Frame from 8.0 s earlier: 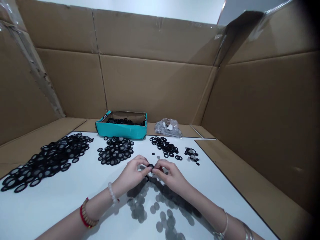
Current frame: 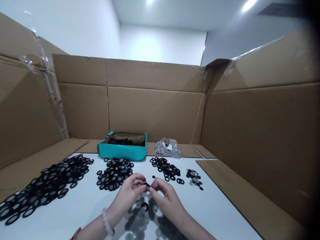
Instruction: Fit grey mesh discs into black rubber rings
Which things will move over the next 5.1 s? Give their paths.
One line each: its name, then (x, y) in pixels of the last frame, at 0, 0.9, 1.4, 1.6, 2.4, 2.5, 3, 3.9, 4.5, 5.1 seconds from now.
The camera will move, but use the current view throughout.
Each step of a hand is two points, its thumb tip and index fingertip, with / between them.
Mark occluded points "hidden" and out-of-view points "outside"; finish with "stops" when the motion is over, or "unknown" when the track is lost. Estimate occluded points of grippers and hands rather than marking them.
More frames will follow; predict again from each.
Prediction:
left hand: (149, 186)/(146, 181) (149, 185)/(148, 190) (147, 185)/(147, 188) (149, 185)/(148, 190) (147, 184)/(144, 189) (148, 184)/(144, 190) (152, 192)/(147, 196) (147, 181)/(151, 177) (150, 190)/(148, 184) (150, 190)/(147, 184)
right hand: (150, 187)/(152, 194) (150, 189)/(152, 193) (150, 189)/(153, 195) (149, 189)/(150, 193) (147, 190)/(147, 193) (148, 190)/(148, 195) (150, 193)/(151, 199) (151, 186)/(158, 194) (149, 191)/(158, 199) (149, 191)/(157, 199)

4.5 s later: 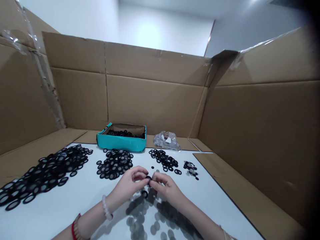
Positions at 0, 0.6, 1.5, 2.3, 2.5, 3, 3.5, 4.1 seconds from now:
black rubber ring: hidden hidden hidden hidden hidden (166, 155) (151, 179) (147, 176)
grey mesh disc: hidden hidden hidden hidden hidden (154, 197) (151, 179) (152, 192)
left hand: (150, 180)/(148, 174) (150, 180)/(147, 174) (149, 174)/(148, 171) (131, 153)/(134, 152) (155, 161)/(157, 162) (168, 156)/(168, 159) (153, 176)/(152, 180) (151, 176)/(148, 178)
right hand: (149, 181)/(157, 188) (149, 180)/(156, 188) (157, 176)/(153, 179) (156, 203)/(152, 201) (155, 205)/(153, 202) (158, 197)/(157, 194) (151, 179)/(152, 178) (153, 187)/(152, 189)

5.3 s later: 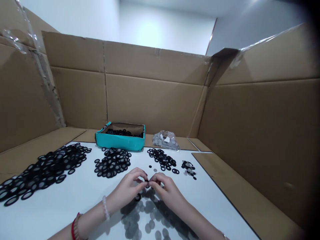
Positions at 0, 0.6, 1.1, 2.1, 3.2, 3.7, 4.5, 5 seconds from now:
black rubber ring: (147, 183) (146, 180) (147, 181) (148, 183) (147, 183) (146, 181) (146, 185) (126, 153)
left hand: (147, 182)/(150, 184) (145, 178)/(147, 182) (143, 179)/(147, 182) (146, 182)/(148, 183) (148, 181)/(147, 185) (148, 180)/(146, 172) (149, 183)/(147, 177) (126, 154)/(126, 155)
right hand: (150, 183)/(151, 188) (149, 183)/(151, 188) (149, 183)/(153, 191) (147, 188)/(150, 192) (149, 184)/(153, 191) (148, 181)/(153, 191) (148, 184)/(156, 194) (146, 210)/(145, 201)

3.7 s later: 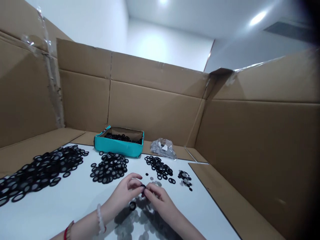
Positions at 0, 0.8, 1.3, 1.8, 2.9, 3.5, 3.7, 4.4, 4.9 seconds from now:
black rubber ring: (143, 189) (143, 193) (125, 159) hidden hidden hidden hidden hidden hidden
left hand: (145, 187)/(143, 179) (146, 191)/(144, 185) (125, 159)/(124, 160) (149, 165)/(149, 165) (147, 183)/(146, 187) (149, 188)/(149, 193) (148, 188)/(149, 192) (147, 190)/(148, 185) (148, 191)/(148, 186)
right hand: (145, 189)/(149, 199) (144, 192)/(152, 203) (141, 219)/(141, 210) (149, 211)/(143, 211) (149, 190)/(147, 185) (149, 193)/(146, 189) (150, 192)/(147, 188) (148, 188)/(148, 192) (148, 189)/(152, 196)

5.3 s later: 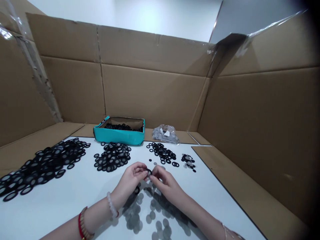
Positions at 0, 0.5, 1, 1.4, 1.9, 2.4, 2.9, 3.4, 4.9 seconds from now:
left hand: (151, 172)/(149, 169) (150, 174)/(153, 171) (153, 174)/(153, 171) (151, 174)/(150, 175) (150, 175)/(150, 176) (151, 173)/(150, 178) (152, 176)/(150, 177) (151, 173)/(148, 166) (152, 172)/(148, 166)

